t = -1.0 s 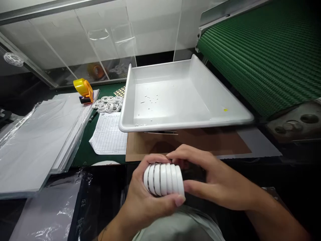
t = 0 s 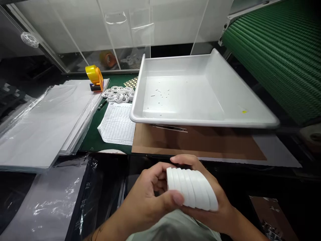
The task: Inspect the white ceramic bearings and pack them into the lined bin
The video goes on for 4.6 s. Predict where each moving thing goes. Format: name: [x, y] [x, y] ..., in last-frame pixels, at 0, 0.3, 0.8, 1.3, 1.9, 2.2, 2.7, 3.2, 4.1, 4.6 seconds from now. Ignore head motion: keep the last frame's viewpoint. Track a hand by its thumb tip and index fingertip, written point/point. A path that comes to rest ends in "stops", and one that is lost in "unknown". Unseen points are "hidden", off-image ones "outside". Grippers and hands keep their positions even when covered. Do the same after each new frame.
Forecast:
stack of white ceramic bearings: [192, 189] [192, 186] [190, 180] [188, 182] [189, 183] [186, 182] [174, 183] [180, 182] [185, 188] [184, 189]
left hand: [185, 194]/[182, 176] [194, 211]/[179, 165] [193, 208]/[183, 160] [185, 177]/[175, 164] [181, 176]/[174, 166] [184, 181]/[174, 165] [191, 184]/[173, 166] [178, 181]/[171, 164] [183, 191]/[179, 167] [192, 216]/[177, 171]
right hand: [174, 199]/[175, 161] [186, 207]/[174, 159] [182, 200]/[170, 162] [176, 199]/[172, 160] [176, 199]/[173, 161] [173, 195]/[172, 160] [173, 186]/[170, 161] [169, 194]/[168, 163] [173, 222]/[168, 159] [177, 209]/[167, 160]

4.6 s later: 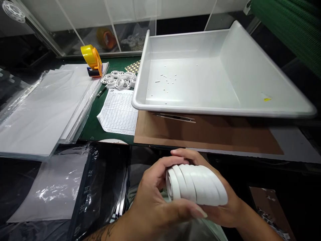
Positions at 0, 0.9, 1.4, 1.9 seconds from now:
stack of white ceramic bearings: [196, 185] [195, 187] [192, 187] [192, 193]
left hand: [208, 219]/[186, 164] [203, 204]/[187, 169] [219, 235]/[188, 170] [208, 219]/[193, 178]
right hand: [188, 207]/[175, 152] [192, 210]/[181, 152] [184, 196]/[179, 156] [188, 219]/[181, 153]

